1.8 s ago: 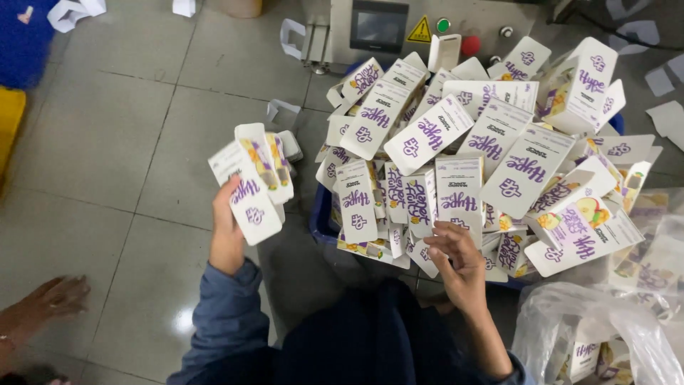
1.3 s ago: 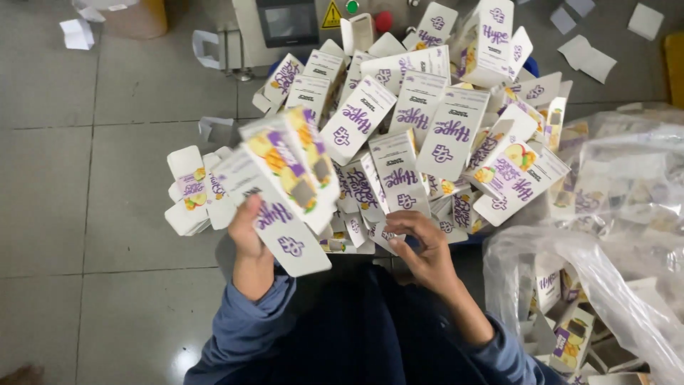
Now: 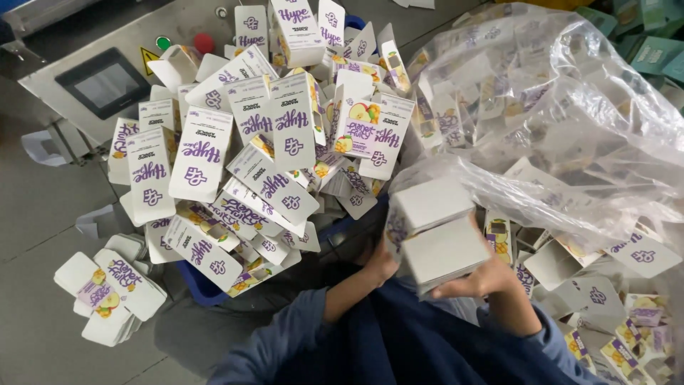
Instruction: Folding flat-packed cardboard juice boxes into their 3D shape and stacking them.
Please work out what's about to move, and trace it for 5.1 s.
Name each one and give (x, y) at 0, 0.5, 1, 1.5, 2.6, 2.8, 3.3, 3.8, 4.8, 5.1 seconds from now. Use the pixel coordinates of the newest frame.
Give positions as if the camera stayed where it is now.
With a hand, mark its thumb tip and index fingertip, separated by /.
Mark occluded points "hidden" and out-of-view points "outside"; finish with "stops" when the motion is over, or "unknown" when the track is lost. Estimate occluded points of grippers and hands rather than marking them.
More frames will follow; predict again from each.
pair of folded juice boxes: (438, 235) (475, 299) (418, 138) (226, 101) (233, 119) stops
white and purple juice box: (109, 287) (109, 287) (109, 287) (109, 287) (109, 287) (109, 287) (86, 283) (30, 280) (228, 259) (240, 257)
large clear plastic bag of boxes: (550, 150) (564, 141) (228, 255) stops
left hand: (401, 260)/(387, 219) (438, 174)/(445, 183) (370, 293)/(367, 259) (258, 319)/(253, 282) (141, 263)/(61, 291) (131, 265)/(65, 293) (108, 277)/(77, 302) (67, 288)/(20, 288) (200, 324)/(142, 269) (205, 314)/(184, 270)
right hand: (437, 294)/(439, 231) (445, 289)/(466, 205) (423, 178)/(413, 145) (264, 139)/(210, 52) (315, 210)/(302, 152) (308, 202)/(298, 149) (310, 204)/(298, 160) (290, 221)/(278, 189) (272, 250)/(252, 200) (275, 241)/(252, 211)

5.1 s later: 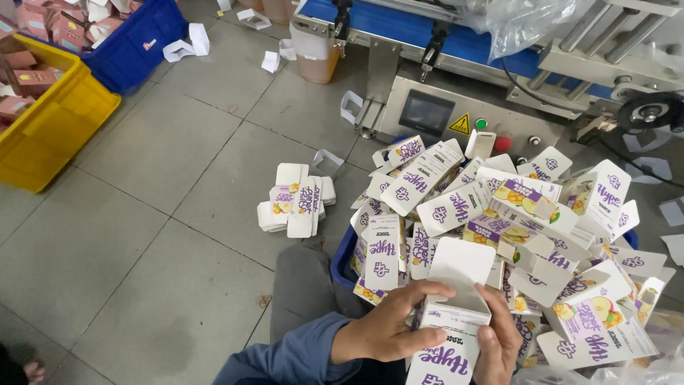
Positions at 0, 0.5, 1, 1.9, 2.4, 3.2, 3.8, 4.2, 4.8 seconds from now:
white and purple juice box: (453, 315) (451, 325) (440, 316) (453, 296) (444, 295) (444, 292) (447, 295) (431, 296) (324, 272)
left hand: (436, 335)/(450, 294) (442, 325)/(452, 292) (443, 313)/(435, 298) (452, 304)/(436, 253) (452, 324)/(447, 252) (458, 324)/(442, 240) (458, 329)/(450, 245) (451, 331)/(429, 243) (329, 263)/(313, 234)
right hand: (479, 333)/(477, 292) (480, 321)/(471, 320) (469, 314)/(501, 268) (469, 315)/(522, 292) (470, 305)/(472, 292) (455, 297)/(459, 269) (451, 293)/(453, 270) (434, 318)/(444, 286) (456, 323)/(469, 297)

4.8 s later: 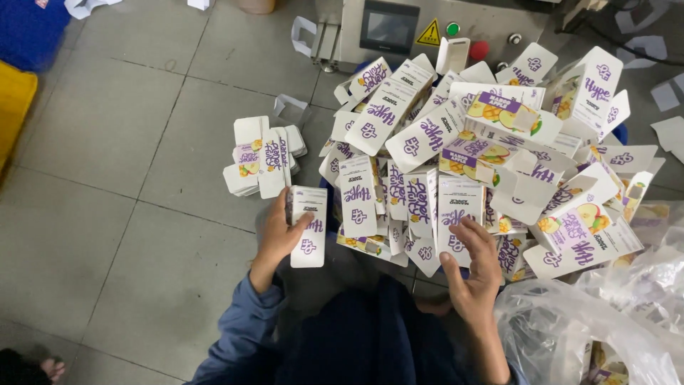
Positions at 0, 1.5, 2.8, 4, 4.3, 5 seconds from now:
white and purple juice box: (308, 225) (297, 205) hidden (315, 207) (330, 203) (328, 204)
left hand: (308, 216)/(286, 189) (282, 160)/(237, 148) (309, 186)/(297, 178) (298, 207)/(294, 213) (327, 183)/(323, 201) (290, 168)/(245, 147)
right hand: (444, 256)/(455, 229) (409, 269)/(408, 248) (399, 277)/(398, 258) (356, 260)/(351, 243) (354, 239)/(350, 217) (360, 248)/(355, 230)

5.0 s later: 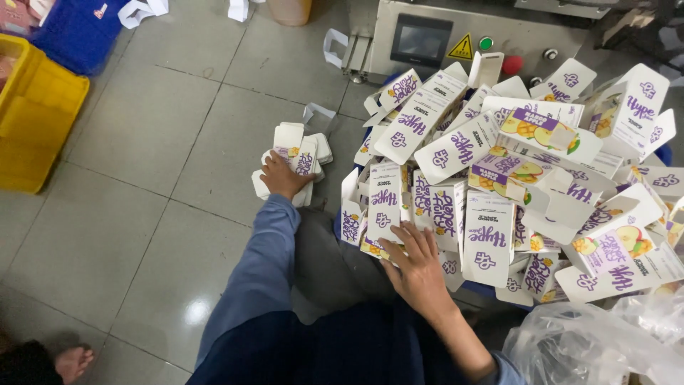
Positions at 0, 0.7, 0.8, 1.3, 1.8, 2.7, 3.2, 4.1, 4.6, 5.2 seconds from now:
white and purple juice box: (295, 155) (292, 153) (290, 149) (290, 155) (305, 134) (537, 285) (532, 315) (530, 286) stops
left hand: (314, 175)/(272, 152) (308, 168)/(261, 150) (308, 167)/(259, 147) (308, 173)/(265, 153) (311, 162)/(306, 152) (483, 284)/(452, 208) (487, 303)/(472, 279) (480, 299)/(465, 216) (485, 306)/(472, 217) (505, 314)/(474, 212)
right hand: (383, 259)/(379, 240) (385, 269)/(383, 246) (385, 269)/(383, 246) (387, 270)/(386, 247) (404, 272)/(403, 250) (501, 272)/(516, 228) (506, 293)/(495, 290) (509, 283)/(503, 261) (504, 268)/(502, 246) (489, 273)/(493, 246)

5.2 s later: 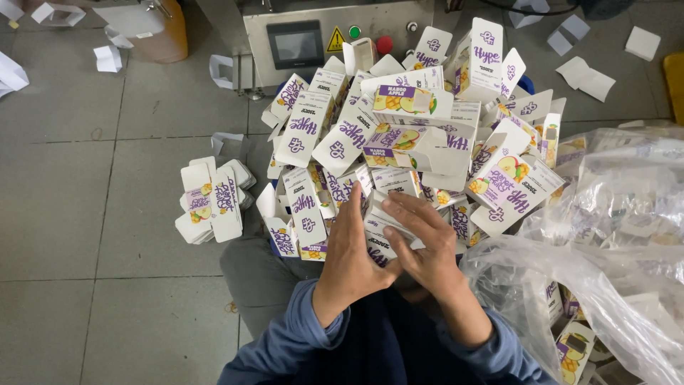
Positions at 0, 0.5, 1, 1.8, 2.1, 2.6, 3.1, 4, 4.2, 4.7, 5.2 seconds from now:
white and purple juice box: (389, 228) (386, 227) (463, 239) (573, 68) (524, 70) (506, 78) (516, 72) (482, 65) stops
left hand: (407, 258)/(357, 180) (406, 256)/(348, 182) (393, 269)/(357, 199) (315, 251)/(314, 265) (320, 261)/(322, 260) (323, 273)/(318, 263) (316, 265)/(308, 279) (318, 266)/(318, 274) (344, 283)/(334, 297) (438, 321)/(439, 315) (386, 240)/(459, 283)
right hand: (388, 228)/(382, 204) (398, 238)/(398, 217) (501, 223)/(516, 184) (587, 101)/(556, 100) (538, 102)/(523, 102) (528, 116)/(524, 122) (499, 87)/(546, 66) (524, 88)/(552, 63) (536, 165)/(553, 133) (445, 299)/(446, 288) (469, 300)/(468, 285)

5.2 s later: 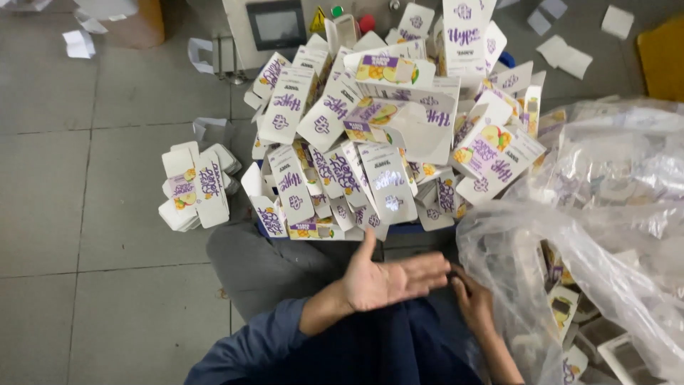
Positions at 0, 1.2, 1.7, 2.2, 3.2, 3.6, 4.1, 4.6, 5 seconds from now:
white and purple juice box: (196, 185) (196, 185) (196, 185) (182, 173) (223, 167) (323, 203) (347, 207) (370, 238) (369, 237)
large clear plastic bag of boxes: (586, 230) (586, 230) (506, 235) (489, 223) (546, 235) stops
left hand: (370, 225)/(441, 264) (450, 339)/(467, 306) (223, 177)/(193, 161) (219, 187)/(151, 176) (264, 207)/(196, 162) (339, 245)/(332, 224) (357, 228)/(298, 169) (369, 246)/(360, 217) (365, 244)/(357, 218)
right hand: (452, 285)/(451, 271) (439, 262)/(376, 255) (489, 256)/(486, 269) (428, 266)/(428, 265) (392, 234)/(393, 211) (353, 245)/(374, 173) (370, 226)/(381, 181) (381, 235)/(386, 231) (376, 233)/(401, 166)

